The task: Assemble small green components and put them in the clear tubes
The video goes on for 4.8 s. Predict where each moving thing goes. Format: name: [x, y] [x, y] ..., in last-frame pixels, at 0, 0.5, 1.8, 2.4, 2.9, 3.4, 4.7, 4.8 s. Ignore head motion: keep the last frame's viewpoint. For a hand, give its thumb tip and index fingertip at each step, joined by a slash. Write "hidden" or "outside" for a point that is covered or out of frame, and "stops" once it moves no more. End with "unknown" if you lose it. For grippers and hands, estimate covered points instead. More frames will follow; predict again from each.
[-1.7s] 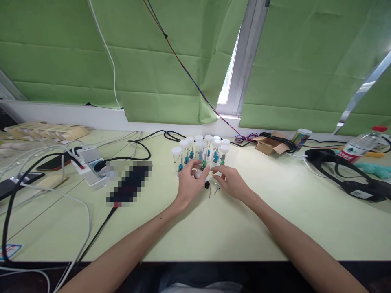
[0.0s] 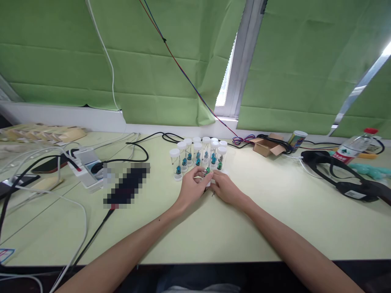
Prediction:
clear tube with green component: [207, 169] [201, 165] [219, 177] stops
white tube cap: [213, 181] [223, 164] [233, 161] stops
left hand: [213, 173]/[208, 174] [208, 167]/[204, 168] [218, 184]/[217, 178] [218, 187]/[217, 177] stops
right hand: [211, 183]/[204, 181] [221, 163]/[215, 157] [233, 157]/[228, 158] [226, 161]/[227, 162] [226, 162]/[228, 164] [228, 162]/[229, 166] stops

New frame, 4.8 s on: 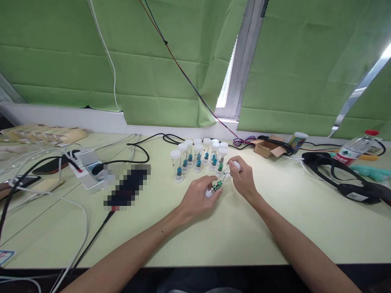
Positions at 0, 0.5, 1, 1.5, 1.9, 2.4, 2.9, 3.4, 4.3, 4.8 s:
left hand: [219, 190]/[219, 181] [221, 189]/[220, 183] [222, 191]/[221, 188] [223, 192]/[221, 188] [223, 192]/[222, 188] [222, 186]/[226, 179] [222, 186]/[227, 179] [222, 186]/[226, 180] [222, 188]/[227, 182] [223, 189]/[223, 178]
right hand: [230, 161]/[229, 167] [224, 166]/[226, 159] [224, 166]/[227, 165] [225, 167]/[228, 166] [225, 167]/[228, 167] [226, 166]/[227, 162] [227, 166]/[231, 171] [228, 166]/[232, 171] [228, 167]/[231, 172] [223, 169]/[230, 160]

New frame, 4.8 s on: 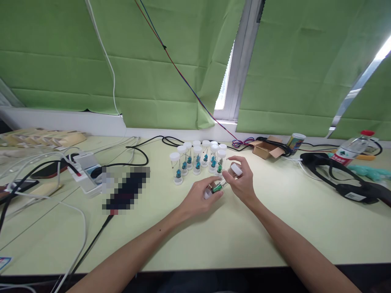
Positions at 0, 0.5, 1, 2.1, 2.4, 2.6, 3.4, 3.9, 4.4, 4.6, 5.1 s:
clear tube with green component: [221, 183] [221, 181] [221, 183] [217, 177] [215, 175] [217, 171] [207, 165] [207, 161] stops
white tube cap: [236, 169] [234, 168] [234, 169] [227, 161] [224, 163] [225, 165] [207, 156] [206, 152] stops
left hand: [223, 191]/[223, 180] [222, 190]/[223, 182] [224, 192]/[224, 185] [217, 184]/[217, 176] [214, 182]/[214, 173] [211, 182]/[211, 171] [206, 184]/[209, 182] stops
right hand: [222, 171]/[229, 161] [222, 170]/[224, 164] [223, 169]/[227, 170] [217, 173]/[221, 160] [215, 175]/[217, 169] [216, 174]/[221, 172] [203, 165]/[209, 167] [203, 161]/[206, 163] [202, 161]/[206, 163] [203, 163]/[208, 167] [222, 170]/[223, 179]

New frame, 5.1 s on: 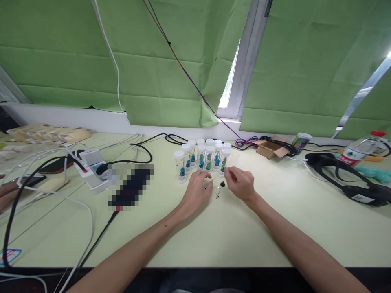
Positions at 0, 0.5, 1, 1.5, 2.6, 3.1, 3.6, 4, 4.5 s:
small black round component: hidden [208, 190] [208, 190] [208, 190] [208, 190] [208, 190] [207, 189] [211, 183] [209, 178]
thin metal pin: [218, 192] [218, 192] [218, 192] [218, 192] [215, 180] [215, 172] [220, 169] [221, 169] [225, 170]
left hand: [210, 181]/[212, 180] [214, 191]/[212, 189] [211, 189]/[213, 195] [213, 190]/[215, 195] [213, 181]/[215, 187] [211, 175]/[213, 178] [210, 191]/[209, 191] [212, 185]/[212, 185] [214, 180]/[215, 178]
right hand: [226, 169]/[227, 177] [223, 174]/[229, 182] [223, 181]/[222, 184] [221, 181]/[221, 185] [216, 177]/[220, 186] [219, 171]/[223, 182] [225, 168]/[227, 176] [225, 167]/[226, 176] [229, 168]/[230, 179]

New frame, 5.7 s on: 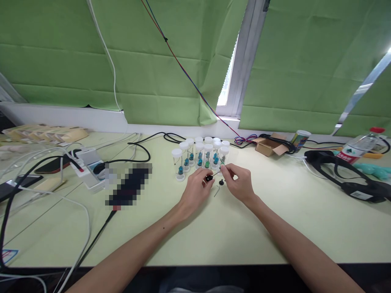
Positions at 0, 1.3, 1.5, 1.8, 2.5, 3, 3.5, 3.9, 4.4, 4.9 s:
small black round component: [209, 177] [212, 183] [212, 183] [216, 181] [213, 176] [207, 173] stops
thin metal pin: [217, 192] [217, 192] [217, 192] [217, 192] [217, 192] [217, 192] [217, 192] [217, 191] [215, 185] [213, 178]
left hand: [213, 180]/[215, 176] [218, 182]/[219, 181] [220, 182]/[219, 182] [223, 185]/[223, 183] [219, 179]/[218, 176] [214, 175]/[212, 173] [214, 177]/[213, 175] stops
right hand: [223, 168]/[223, 177] [220, 167]/[218, 170] [219, 167]/[218, 167] [220, 167]/[218, 165] [225, 163]/[220, 161] [218, 182]/[218, 186] [220, 184]/[220, 188] [218, 182]/[219, 186] [216, 180]/[217, 185] [215, 176]/[216, 181]

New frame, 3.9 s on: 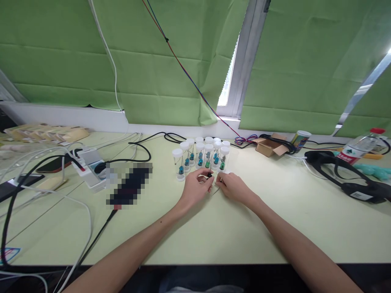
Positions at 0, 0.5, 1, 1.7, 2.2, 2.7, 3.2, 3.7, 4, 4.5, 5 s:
small black round component: [210, 174] [209, 175] [209, 175] [208, 175] [209, 176] [207, 174] [200, 171] [198, 172] [198, 170] stops
thin metal pin: [217, 190] [215, 185] [213, 178] [219, 167] [215, 171] [214, 172] hidden hidden hidden hidden hidden
left hand: [216, 177]/[214, 175] [216, 178]/[214, 175] [216, 177]/[213, 175] [214, 177]/[212, 176] [216, 178]/[213, 176] [214, 176]/[212, 174] [205, 173]/[205, 171] [202, 174]/[204, 172] [203, 171]/[203, 169] stops
right hand: [219, 182]/[219, 185] [216, 180]/[217, 185] [215, 176]/[216, 181] [222, 167]/[222, 168] [220, 170]/[219, 171] [219, 170]/[218, 170] [211, 181]/[209, 185] [208, 188]/[207, 188] [206, 181]/[203, 182] [203, 181]/[202, 181] [203, 180]/[201, 180]

